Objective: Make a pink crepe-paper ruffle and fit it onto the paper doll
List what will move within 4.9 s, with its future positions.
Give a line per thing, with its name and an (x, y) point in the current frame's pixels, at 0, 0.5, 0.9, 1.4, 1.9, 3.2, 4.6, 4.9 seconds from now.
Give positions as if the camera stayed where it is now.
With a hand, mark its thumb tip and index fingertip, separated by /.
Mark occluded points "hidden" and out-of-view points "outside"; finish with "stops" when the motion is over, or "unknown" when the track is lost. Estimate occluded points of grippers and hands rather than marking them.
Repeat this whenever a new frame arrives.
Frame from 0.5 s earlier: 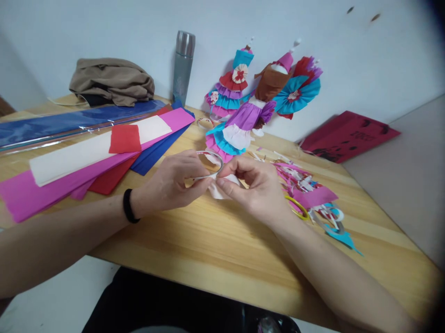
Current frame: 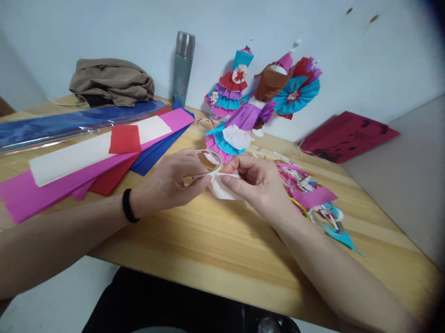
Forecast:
pale pink crepe-paper ruffle with tape strip: (220, 185) (217, 184) (216, 186) (216, 186) (224, 166) (217, 174) (212, 181) (210, 176)
left hand: (209, 175)/(206, 188) (210, 177)/(206, 189) (212, 178)/(208, 191) (213, 180)/(210, 194) (211, 154)/(200, 164) (184, 152)/(188, 150) (203, 172)/(196, 186) (202, 166)/(192, 182)
right hand: (214, 176)/(224, 180) (221, 179)/(224, 184) (217, 179)/(223, 187) (213, 182)/(215, 172) (230, 158)/(235, 161) (221, 167)/(224, 169) (210, 179)/(207, 159) (215, 174)/(220, 166)

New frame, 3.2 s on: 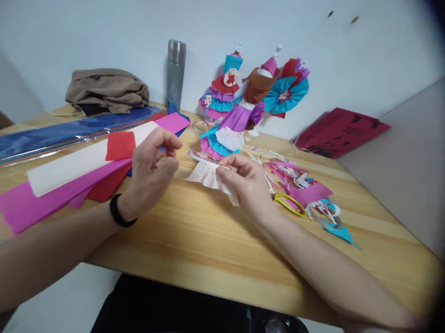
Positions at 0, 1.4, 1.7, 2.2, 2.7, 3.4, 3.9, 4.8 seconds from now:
pale pink crepe-paper ruffle with tape strip: (211, 176) (206, 183) (204, 179) (204, 184) (205, 181) (205, 190) (209, 182) (206, 178)
left hand: (178, 156)/(182, 154) (197, 174)/(191, 189) (196, 169)/(187, 185) (197, 172)/(189, 187) (198, 174)/(193, 188) (205, 177)/(196, 191) (201, 180)/(197, 192) unknown
right hand: (214, 169)/(218, 171) (205, 182)/(202, 161) (209, 176)/(214, 168) (207, 184)/(211, 191) (210, 178)/(216, 182) (209, 184)/(215, 187) (206, 184)/(209, 173) (209, 177)/(215, 178)

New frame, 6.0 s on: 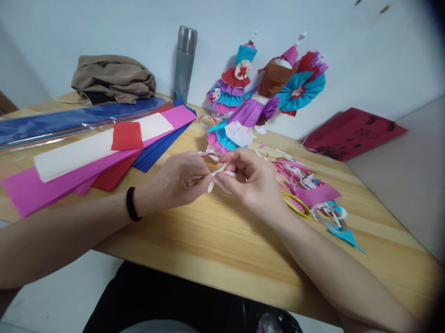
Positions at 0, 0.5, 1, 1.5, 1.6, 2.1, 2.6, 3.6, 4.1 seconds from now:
pale pink crepe-paper ruffle with tape strip: (216, 179) (221, 159) (217, 165) (216, 165) (215, 163) (212, 182) (213, 175) (213, 181) (211, 180)
left hand: (210, 174)/(202, 188) (199, 136)/(194, 136) (214, 180)/(209, 186) (218, 184)/(209, 192) (211, 182)/(204, 187) (211, 166)/(198, 187) (204, 168)/(191, 183) stops
right hand: (216, 175)/(220, 172) (229, 156)/(234, 161) (225, 161)/(229, 166) (226, 160)/(230, 165) (226, 159)/(230, 164) (211, 174)/(216, 175) (208, 181)/(209, 158) (210, 175)/(216, 180) (212, 176)/(217, 179)

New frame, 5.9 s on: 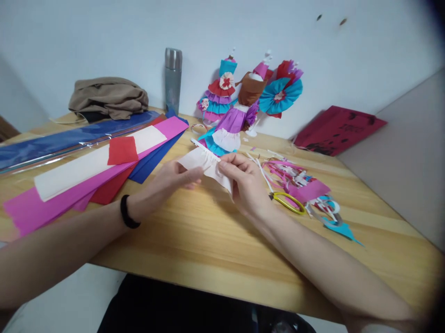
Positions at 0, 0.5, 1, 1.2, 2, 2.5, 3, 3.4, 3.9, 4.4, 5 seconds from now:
pale pink crepe-paper ruffle with tape strip: (208, 165) (203, 170) (204, 169) (205, 168) (203, 168) (202, 175) (199, 178) (200, 178) (204, 181) (226, 161) (245, 132)
left hand: (205, 168)/(207, 171) (210, 186)/(204, 185) (211, 184)/(201, 186) (216, 188)/(209, 179) (198, 166)/(197, 178) (204, 169)/(198, 176) (198, 166)/(193, 179) (200, 164)/(194, 178) (202, 169)/(197, 183) (214, 146)/(202, 161) (221, 119)/(208, 141)
right hand: (217, 164)/(221, 164) (213, 168)/(218, 170) (212, 167)/(218, 169) (213, 166)/(218, 170) (213, 167)/(217, 171) (207, 173)/(213, 175) (205, 175)/(210, 177) (204, 174)/(210, 176) (203, 172)/(209, 174) (237, 164)/(226, 147) (242, 155)/(236, 113)

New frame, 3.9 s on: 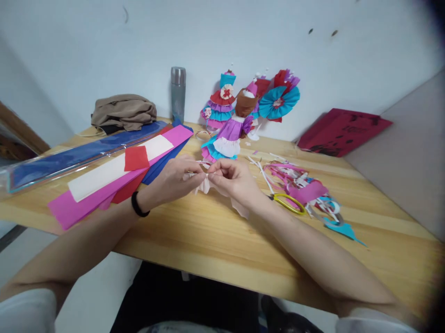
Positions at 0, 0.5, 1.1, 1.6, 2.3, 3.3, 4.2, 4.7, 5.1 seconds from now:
pale pink crepe-paper ruffle with tape strip: (207, 184) (221, 168) (236, 145) (236, 145) (228, 143) (226, 146) (227, 145) (221, 155) (223, 151)
left hand: (204, 174)/(200, 186) (212, 157)/(204, 168) (216, 136)/(208, 152) (220, 133)/(207, 150) (217, 132)/(208, 148) (216, 137)/(210, 153) (223, 140)/(217, 156) (225, 143)/(216, 155) (218, 142)/(212, 154)
right hand: (206, 177)/(210, 178) (229, 171)/(222, 156) (233, 163)/(229, 130) (239, 126)/(245, 137) (232, 141)/(240, 144) (232, 144)/(235, 148) (232, 145)/(235, 139) (229, 149)/(232, 149) (227, 147)/(225, 142)

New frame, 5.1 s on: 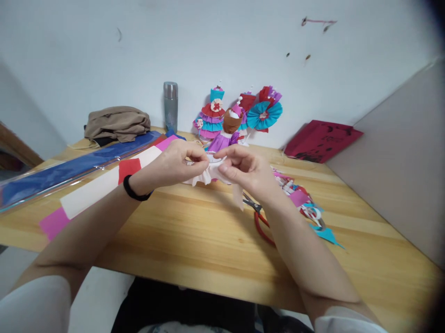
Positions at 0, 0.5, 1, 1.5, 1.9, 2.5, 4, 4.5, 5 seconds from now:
pale pink crepe-paper ruffle with tape strip: (211, 171) (212, 168) (209, 170) (208, 173) (207, 172) (207, 171) (208, 173) (217, 156) (211, 151)
left hand: (207, 162)/(202, 173) (204, 159)/(199, 170) (203, 159)/(199, 171) (206, 161)/(200, 173) (207, 162)/(200, 173) (202, 161)/(196, 172) (207, 164)/(203, 175) (172, 117)/(182, 141) (226, 170)/(221, 173)
right hand: (214, 169)/(213, 162) (216, 161)/(222, 168) (215, 169)/(219, 173) (221, 168)/(223, 172) (218, 170)/(222, 175) (215, 172)/(226, 176) (214, 172)/(216, 168) (231, 155)/(235, 157) unknown

